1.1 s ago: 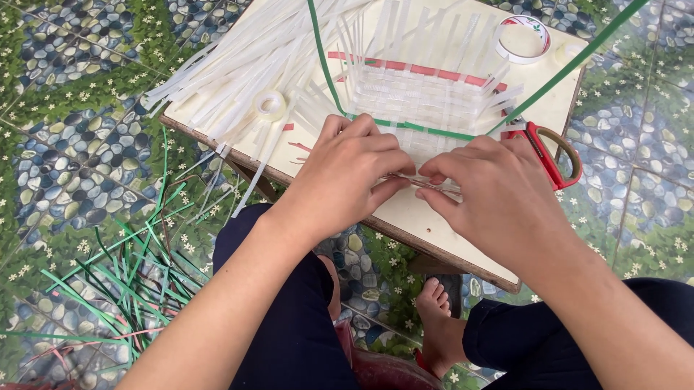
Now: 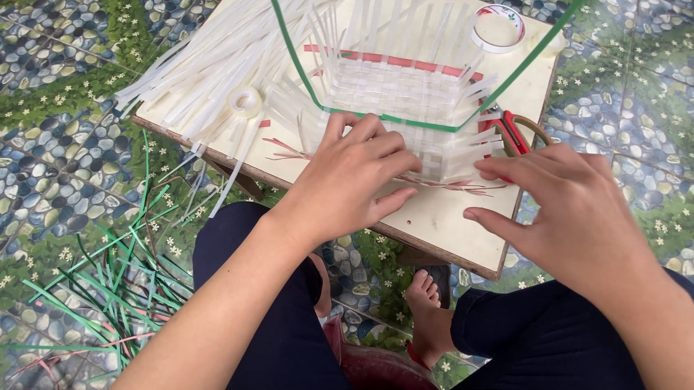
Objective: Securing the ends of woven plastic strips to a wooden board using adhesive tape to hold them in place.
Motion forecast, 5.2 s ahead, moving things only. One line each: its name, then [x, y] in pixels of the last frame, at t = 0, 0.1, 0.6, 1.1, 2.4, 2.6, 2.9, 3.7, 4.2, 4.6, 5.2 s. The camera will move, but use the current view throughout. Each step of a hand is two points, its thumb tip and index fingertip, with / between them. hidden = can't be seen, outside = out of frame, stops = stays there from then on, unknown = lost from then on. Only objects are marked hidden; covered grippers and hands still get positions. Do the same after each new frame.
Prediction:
left hand: [413, 192]/[410, 173] [423, 193]/[421, 175] [430, 184]/[412, 190] [414, 179]/[413, 185] [434, 187]/[431, 186] [435, 181]/[432, 182] [434, 178]/[440, 168] [440, 194]/[436, 172] [412, 181]/[415, 165] [402, 178]/[403, 162] [382, 167]/[372, 171]
right hand: [473, 221]/[484, 176] [468, 221]/[477, 178] [456, 205]/[457, 188] [446, 211]/[458, 182] [465, 195]/[455, 196] [463, 195]/[454, 184] [455, 191]/[457, 189] [455, 185]/[455, 184] [457, 189]/[457, 186] stops

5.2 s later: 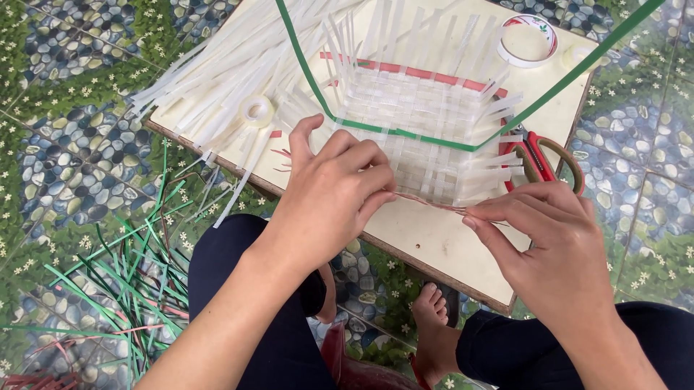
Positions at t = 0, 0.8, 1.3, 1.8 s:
bundle of thin red plastic strips: [399, 194] [387, 190] stops
left hand: [392, 192]/[382, 196] [361, 181]/[363, 178] [344, 175]/[342, 176] [328, 168]/[331, 170]

